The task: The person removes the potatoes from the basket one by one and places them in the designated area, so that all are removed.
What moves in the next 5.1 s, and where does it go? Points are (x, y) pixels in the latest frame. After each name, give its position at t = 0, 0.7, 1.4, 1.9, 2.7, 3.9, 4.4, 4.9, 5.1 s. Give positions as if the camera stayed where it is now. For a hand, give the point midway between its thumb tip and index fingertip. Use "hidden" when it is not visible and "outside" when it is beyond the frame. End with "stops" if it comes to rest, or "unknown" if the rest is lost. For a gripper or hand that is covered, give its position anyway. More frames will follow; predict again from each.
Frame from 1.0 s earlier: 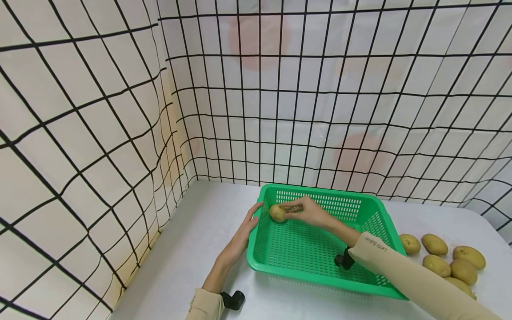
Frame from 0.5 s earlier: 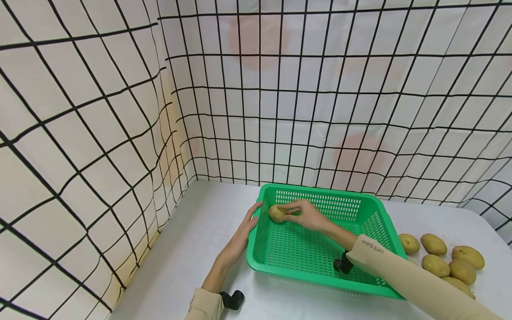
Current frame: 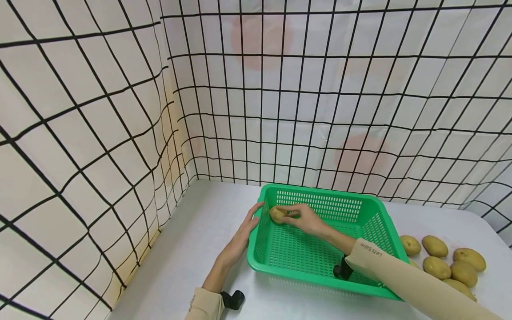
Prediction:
yellow-brown potato: (278, 214) (278, 214) (278, 214) (278, 217) (288, 207) (387, 208) (428, 243) (440, 284) (434, 291)
right hand: (283, 213) (280, 210) (279, 210) (279, 213) (289, 203) (393, 200) (434, 237) (438, 271) (435, 282)

